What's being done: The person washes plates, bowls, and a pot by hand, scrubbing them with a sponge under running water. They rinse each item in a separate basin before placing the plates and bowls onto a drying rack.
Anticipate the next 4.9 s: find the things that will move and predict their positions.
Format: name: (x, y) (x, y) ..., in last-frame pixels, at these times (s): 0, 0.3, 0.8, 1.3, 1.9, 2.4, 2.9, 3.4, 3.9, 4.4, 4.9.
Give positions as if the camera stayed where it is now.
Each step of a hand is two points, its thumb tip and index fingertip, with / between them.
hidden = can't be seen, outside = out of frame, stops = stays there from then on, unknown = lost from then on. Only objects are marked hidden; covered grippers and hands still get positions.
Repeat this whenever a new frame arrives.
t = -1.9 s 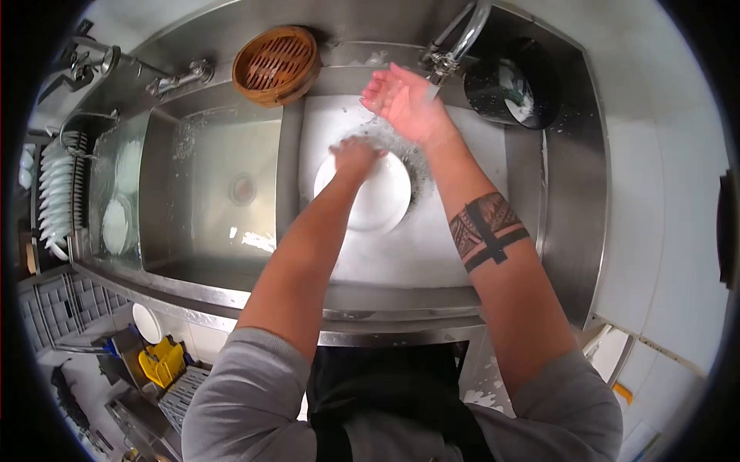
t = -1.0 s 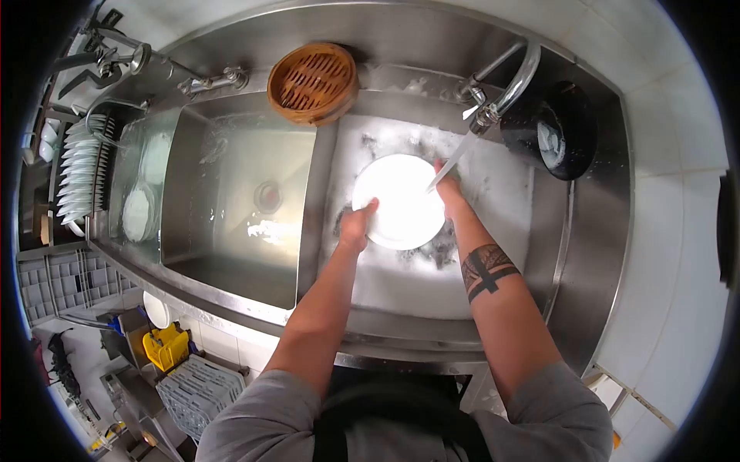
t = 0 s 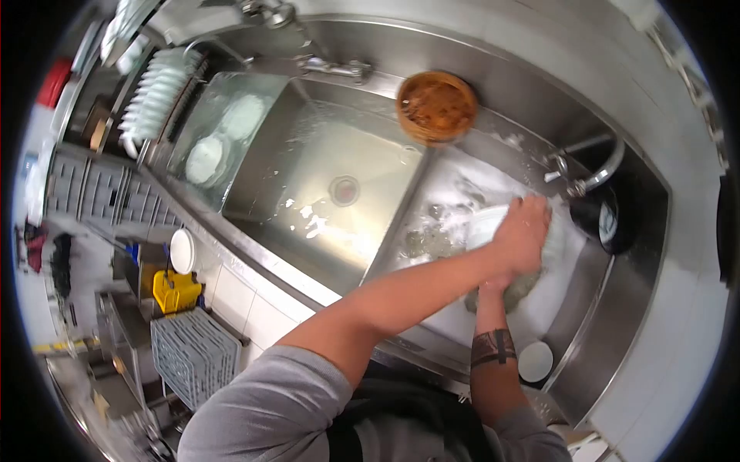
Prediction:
stack of white plates: (499, 239) (465, 278) (215, 141) (200, 137) (244, 128) (261, 136) (257, 130) (257, 131) (258, 131) (273, 122) hidden
left hand: (535, 246)/(540, 216) (492, 311)/(514, 265) (215, 128)/(235, 111) (209, 127)/(218, 129) (242, 118)/(241, 114) (255, 130)/(258, 129) (247, 120)/(249, 118) (228, 116)/(230, 111) (248, 145)/(251, 139) (261, 150)/(263, 140) (277, 153)/(282, 140)
right hand: (519, 255)/(509, 234) (519, 270)/(506, 246) (265, 159)/(294, 139) (208, 136)/(230, 129) (250, 142)/(257, 144) (255, 142)/(259, 144) (251, 139)/(255, 141) (253, 129)/(257, 131) (236, 130)/(242, 131) (254, 132)/(260, 127) (535, 371)/(540, 376)

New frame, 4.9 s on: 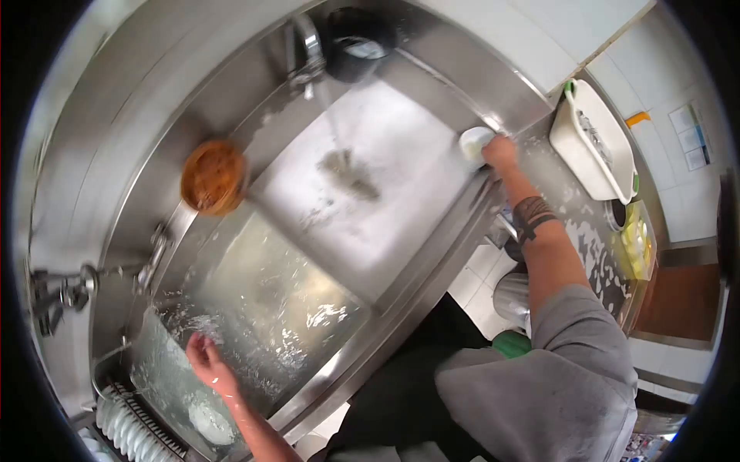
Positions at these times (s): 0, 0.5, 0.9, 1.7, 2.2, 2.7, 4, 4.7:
stack of small white bowls: (476, 147) (466, 157) (441, 165) (451, 162) (332, 175) (335, 155) stops
small white bowl: hidden hidden hidden hidden hidden hidden (348, 141) (387, 178)
soapy blue-green sponge: (362, 49) (362, 49) (362, 49) (362, 49) (362, 49) (362, 49) (358, 136) (385, 165)
left hand: (207, 340)/(196, 331) (462, 158)/(438, 161) (442, 149)/(426, 152) (447, 161)/(420, 159) (316, 168)/(303, 174) (338, 145)/(306, 131) (325, 130)/(337, 116) (370, 166)/(373, 161)
right hand: (487, 145)/(494, 140) (465, 141)/(461, 134) (446, 153)/(435, 145) (454, 151)/(439, 156) (328, 160)/(320, 168) (324, 142)/(322, 138) (345, 123)/(346, 129) (376, 170)/(375, 177)

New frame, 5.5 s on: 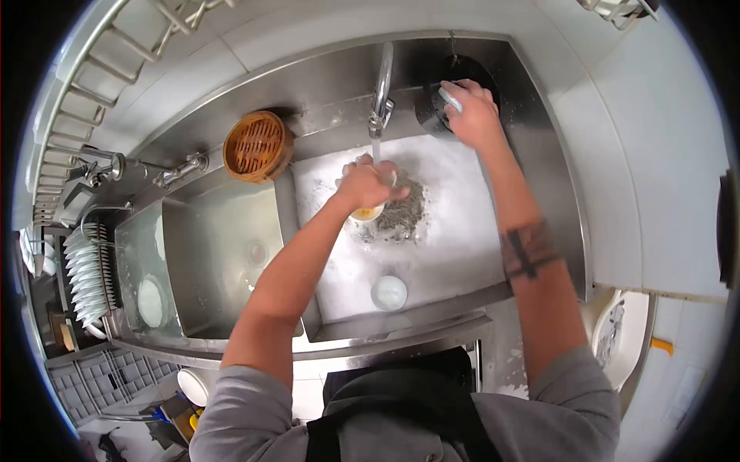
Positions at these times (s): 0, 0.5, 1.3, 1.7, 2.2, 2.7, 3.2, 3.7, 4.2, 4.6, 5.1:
small white bowl: (372, 185) (384, 185) (371, 237) (377, 257) (395, 299) (380, 294) (380, 294) (380, 294) (380, 294) hidden hidden
small white bowl: (367, 210) (367, 210) (367, 210) (367, 210) (367, 210) (371, 201) (362, 187) (371, 206) (386, 226) (376, 292) (385, 293)
small white bowl: hidden hidden hidden hidden hidden hidden (350, 208) (350, 208) (350, 208) (363, 203) (390, 179)
soapy blue-green sponge: (450, 99) (389, 176) (384, 224) (393, 228) (396, 273) (447, 97) (441, 115) (388, 201) (379, 228) (410, 168) (445, 101)
left hand: (401, 192)/(394, 162) (374, 155)/(397, 151) (369, 206)/(368, 195) (373, 222)/(393, 225) (393, 292)/(376, 290) (378, 217)/(369, 185) (370, 175)/(367, 164) (351, 190)/(366, 185) (375, 218)/(384, 211) (373, 214)/(374, 182) (392, 156)/(403, 155)
right hand: (451, 103)/(452, 80) (389, 193)/(380, 175) (388, 194)/(371, 211) (369, 241)/(372, 235) (395, 263)/(394, 263) (450, 104)/(457, 85) (430, 135)/(424, 114) (375, 206)/(390, 181) (375, 223)/(378, 224) (383, 297)/(384, 293) (441, 106)/(443, 92)

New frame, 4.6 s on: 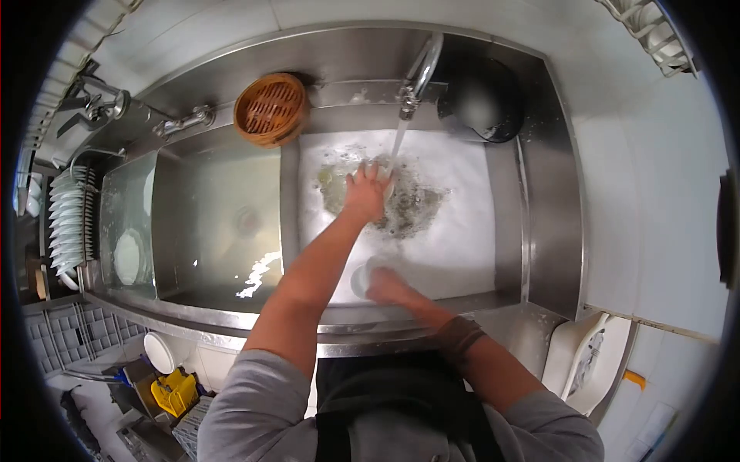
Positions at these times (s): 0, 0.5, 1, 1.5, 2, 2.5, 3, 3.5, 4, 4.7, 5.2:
small white bowl: (376, 185) (416, 163) (419, 189) (390, 223) (388, 253) (380, 281) (380, 281) (380, 281) (380, 281) hidden hidden
small white bowl: hidden (372, 189) (372, 189) (372, 189) (372, 189) (377, 182) (408, 171) (389, 208) (404, 240) (381, 283) (381, 283)
small white bowl: hidden hidden hidden hidden hidden hidden (364, 186) (364, 186) (364, 186) (377, 191) (418, 167)
soapy blue-green sponge: (429, 159) (475, 101) (420, 155) (403, 196) (408, 217) (413, 236) (466, 109) (394, 197) (420, 181) (462, 157) (468, 107)
left hand: (379, 200)/(386, 167) (416, 143)/(424, 145) (396, 159)/(422, 160) (387, 187)/(404, 187) (383, 232)/(390, 221) (383, 189)/(383, 166) (389, 147)/(408, 145) (377, 179)/(387, 175) (390, 210)/(395, 203) (389, 187)/(385, 168) (399, 147)/(423, 143)
right hand: (374, 287)/(375, 283) (470, 105)/(474, 92) (415, 155)/(416, 152) (394, 206)/(407, 184) (385, 241)/(383, 235) (403, 235)/(409, 225) (459, 120)/(458, 108) (397, 198)/(411, 185) (400, 209)/(392, 211) (461, 162)/(463, 155) (464, 120)/(462, 109)

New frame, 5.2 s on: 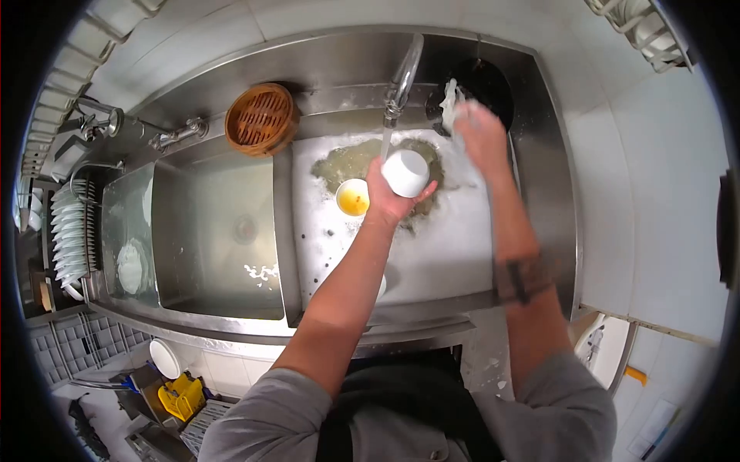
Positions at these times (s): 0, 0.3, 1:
small white bowl: (405, 173) (405, 200) (380, 230)
soapy blue-green sponge: (453, 110) (417, 167) (384, 217)
left hand: (387, 153)/(410, 148) (394, 168)/(418, 169) (372, 207)/(384, 201)
right hand: (450, 124)/(448, 112) (412, 166)/(420, 161) (379, 214)/(377, 217)

